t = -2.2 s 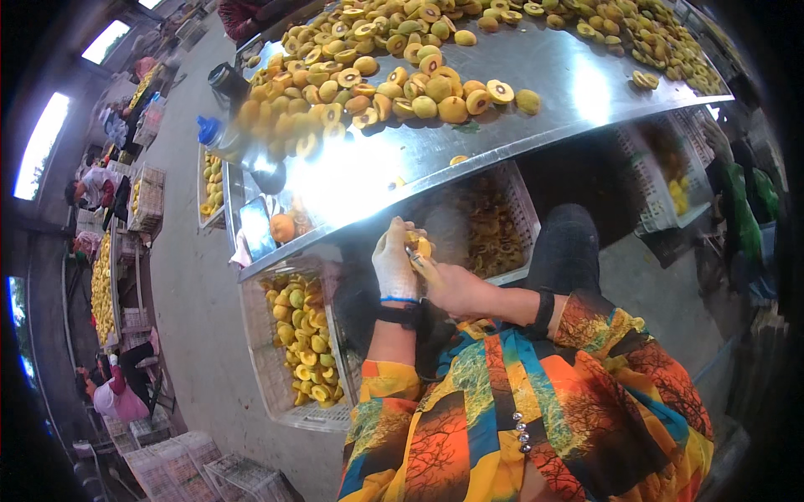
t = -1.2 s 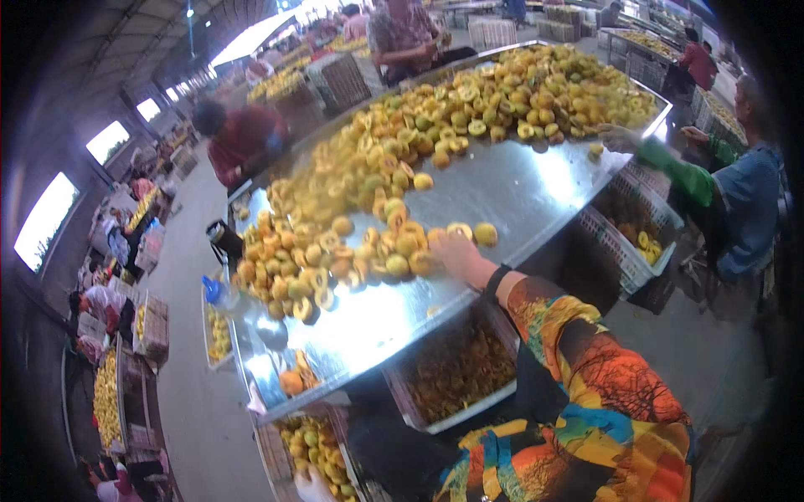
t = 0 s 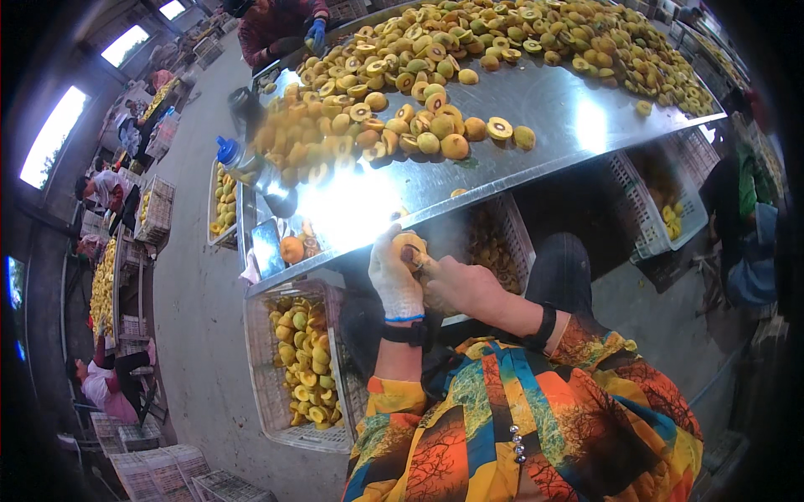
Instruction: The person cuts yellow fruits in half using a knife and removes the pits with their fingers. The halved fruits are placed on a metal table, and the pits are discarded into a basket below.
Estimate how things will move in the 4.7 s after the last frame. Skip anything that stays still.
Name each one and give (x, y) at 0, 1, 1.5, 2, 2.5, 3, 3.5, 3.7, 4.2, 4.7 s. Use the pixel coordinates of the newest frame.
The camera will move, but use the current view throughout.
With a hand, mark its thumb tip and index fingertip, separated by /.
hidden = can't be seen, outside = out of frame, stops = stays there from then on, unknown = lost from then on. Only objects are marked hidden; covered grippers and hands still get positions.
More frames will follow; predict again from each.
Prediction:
wooden-handled pitting knife: (427, 265) (466, 172) (488, 126) (453, 216) (451, 260) (448, 281) (440, 291) (443, 289) (437, 297) (487, 184)
yellow peach half: (500, 128) (500, 128) (501, 135) (442, 232) (436, 248) (443, 256) (437, 267) (442, 268) (424, 258) hidden
left hand: (372, 232)/(399, 229) (284, 317)/(280, 318) (344, 284)/(348, 283) (413, 216)/(445, 216) (410, 238)/(419, 231) (426, 240)/(437, 241) (414, 240)/(429, 249) (425, 238)/(438, 249) (404, 237)/(421, 240) (272, 329)/(268, 332)
right hand: (432, 285)/(448, 273) (484, 187)/(469, 170) (486, 145)/(491, 130) (456, 245)/(452, 216) (454, 280)/(471, 272) (453, 309)/(464, 297) (442, 312)/(446, 306) (448, 313)/(449, 310) (432, 313)/(436, 303) (507, 198)/(505, 193)

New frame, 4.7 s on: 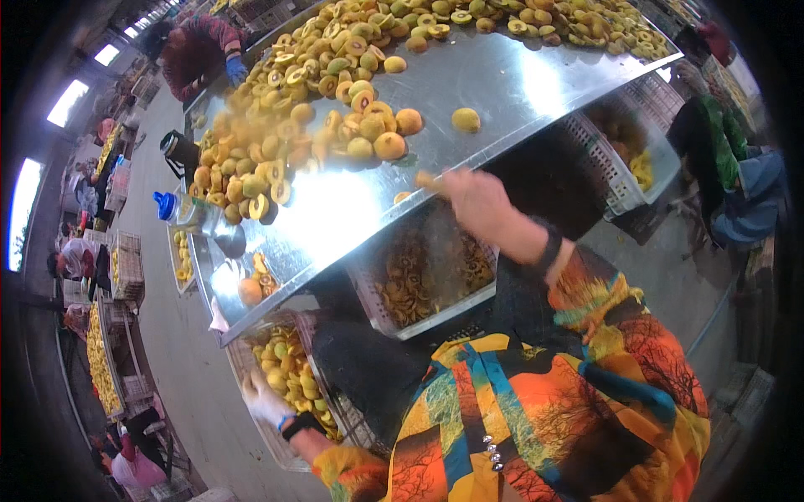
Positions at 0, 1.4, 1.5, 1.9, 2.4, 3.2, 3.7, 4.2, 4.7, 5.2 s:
wooden-handled pitting knife: (431, 182) (401, 253) (394, 266) (395, 296) (408, 315) (394, 308) (387, 304) (425, 269) (448, 169) (377, 72)
yellow peach half: (466, 120) (386, 276) (382, 278) (379, 285) (395, 302) (393, 278) (347, 280) hidden hidden hidden
left hand: (252, 372)/(250, 375) (332, 275)/(363, 260) (325, 278)/(360, 265) (315, 284)/(361, 269) (356, 264)/(397, 279) (361, 258)/(379, 264) (312, 275)/(330, 270) (272, 403)/(268, 401) (249, 294)/(238, 285) (250, 190)/(233, 189)
right hand: (456, 193)/(453, 187) (390, 282)/(395, 271) (386, 289)/(399, 271) (405, 320)/(417, 303) (424, 334)/(426, 320) (394, 336)/(400, 332) (390, 325)/(391, 315) (439, 286)/(437, 272) (460, 188)/(452, 175) (383, 88)/(376, 77)

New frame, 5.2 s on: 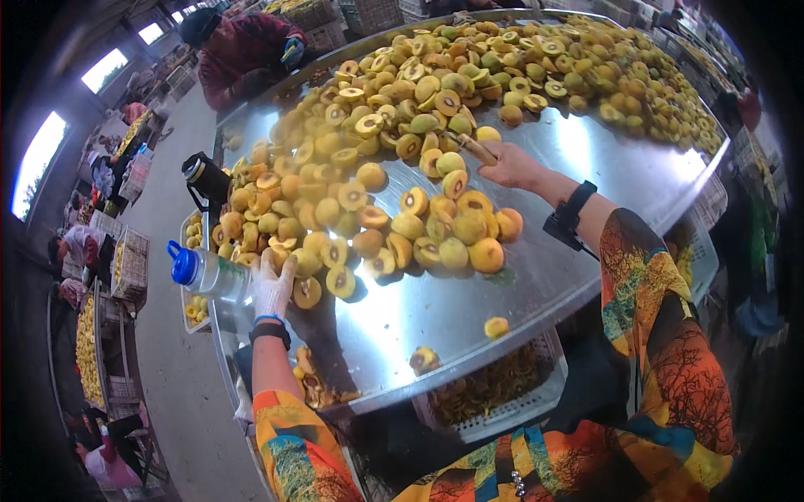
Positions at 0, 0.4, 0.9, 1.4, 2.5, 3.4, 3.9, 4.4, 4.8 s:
wooden-handled pitting knife: (475, 148) (434, 160) (498, 147) (471, 104) (481, 231) (509, 438) (493, 443) (510, 425) (492, 426)
yellow peach half: hidden hidden hidden hidden (466, 271) (482, 436) (484, 446) (474, 451) (465, 443)
bunch of yellow peach halves: (440, 235) (420, 243) (484, 284) stops
left hand: (293, 261)/(269, 251) (342, 260)/(328, 242) (398, 228)/(389, 208) (436, 158)/(417, 131) (477, 273)/(475, 272) (450, 439)/(470, 415) (462, 453)/(472, 423) (449, 428)/(486, 423) (430, 455)/(445, 414)
right hand: (480, 172)/(472, 153) (431, 178)/(424, 160) (495, 169)/(484, 144) (463, 118)/(465, 98) (484, 274)/(472, 232) (513, 453)/(523, 435) (500, 466)/(509, 452) (498, 458)/(506, 433) (474, 451)/(477, 442)

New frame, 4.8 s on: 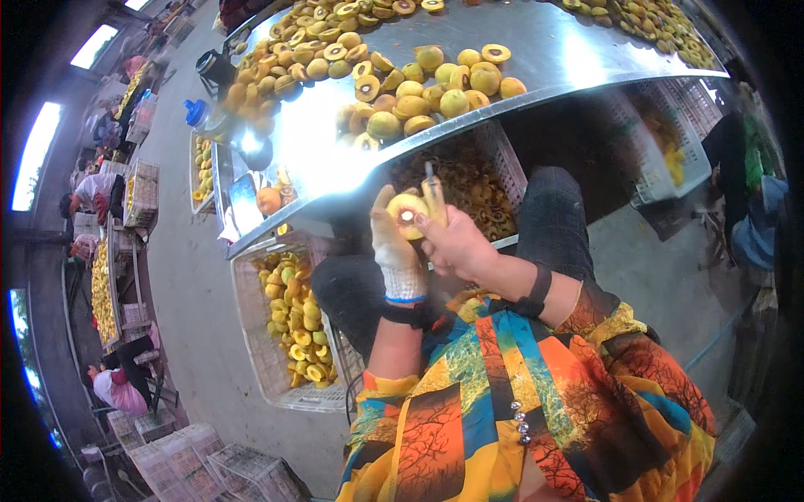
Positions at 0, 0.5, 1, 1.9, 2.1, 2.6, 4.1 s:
wooden-handled pitting knife: (433, 198) (428, 241) (427, 242) (433, 216) (444, 237) (458, 210) (439, 248)
yellow peach half: (407, 216) (406, 229) (409, 214) (324, 251) hidden hidden hidden
yellow peach half: (366, 144) (366, 144) (366, 144) (366, 144) (366, 144) (343, 138) (408, 225)
left hand: (366, 210)/(391, 191) (357, 208)/(402, 200) (373, 200)/(396, 188) (308, 235)/(325, 232) (274, 246)/(257, 246) (334, 142)/(321, 134) (383, 204)/(399, 194)
right hand: (414, 220)/(423, 225) (436, 268)/(446, 255) (432, 267)/(433, 263) (435, 258)/(439, 253) (452, 258)/(457, 241) (456, 231)/(465, 214) (443, 273)/(446, 258)

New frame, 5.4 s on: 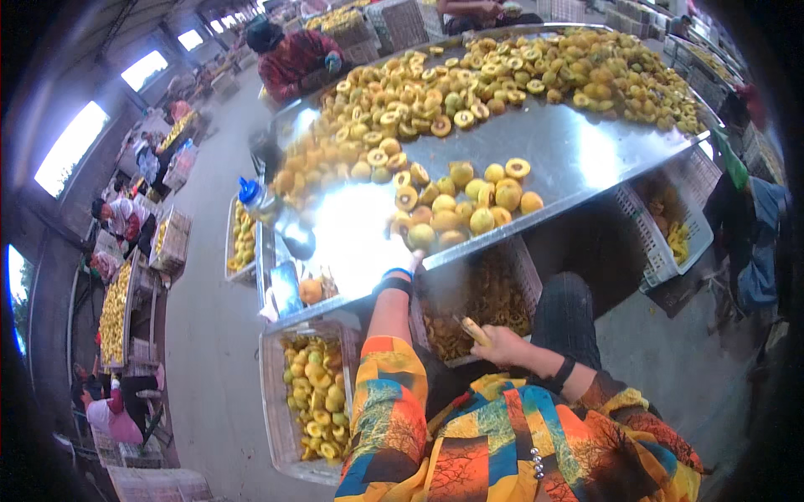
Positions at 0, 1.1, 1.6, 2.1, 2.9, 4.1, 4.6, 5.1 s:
wooden-handled pitting knife: (474, 330) (455, 297) (463, 304) (450, 317) (454, 334) (451, 335) (455, 312) (430, 316)
yellow peach half: (401, 248) (450, 320) (457, 324) (429, 310) (445, 320) hidden hidden hidden
yellow peach half: hidden hidden hidden hidden hidden (370, 250) (387, 276) (415, 307)
left hand: (420, 248)/(397, 227) (422, 299)/(454, 299) (430, 308)/(459, 300) (392, 302)/(421, 293) (426, 293)/(443, 297) (381, 254)/(368, 244) (366, 260)/(390, 260) (375, 300)/(405, 288)
right hand: (471, 351)/(483, 341) (453, 324)/(452, 294) (454, 326)/(452, 294) (453, 342)/(468, 326) (457, 353)/(461, 343) (458, 351)/(460, 336) (449, 330)/(463, 310) (433, 342)/(449, 332)

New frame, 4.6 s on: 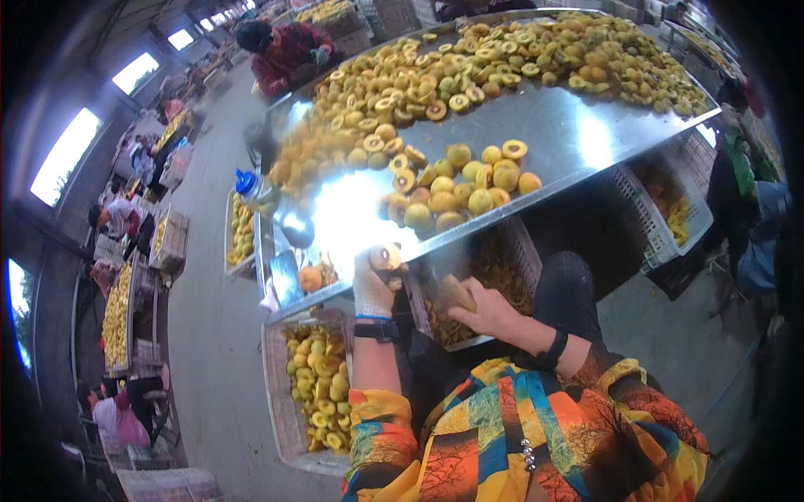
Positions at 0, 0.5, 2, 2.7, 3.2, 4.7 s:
wooden-handled pitting knife: (456, 292) (431, 298) (466, 298) (445, 280) (444, 317) (450, 279)
yellow peach half: (386, 259) (415, 289) (418, 308) (417, 305) (422, 306) (401, 329)
left hand: (364, 244)/(388, 243) (374, 283)/(404, 270) (373, 278)/(419, 277) (397, 299)/(403, 289) (401, 292)/(409, 291) (391, 312)/(408, 318)
right hand: (450, 311)/(463, 291) (434, 324)/(450, 314) (462, 323)/(471, 314) (444, 292)/(449, 297) (454, 326)/(463, 317) (456, 288)/(466, 273)

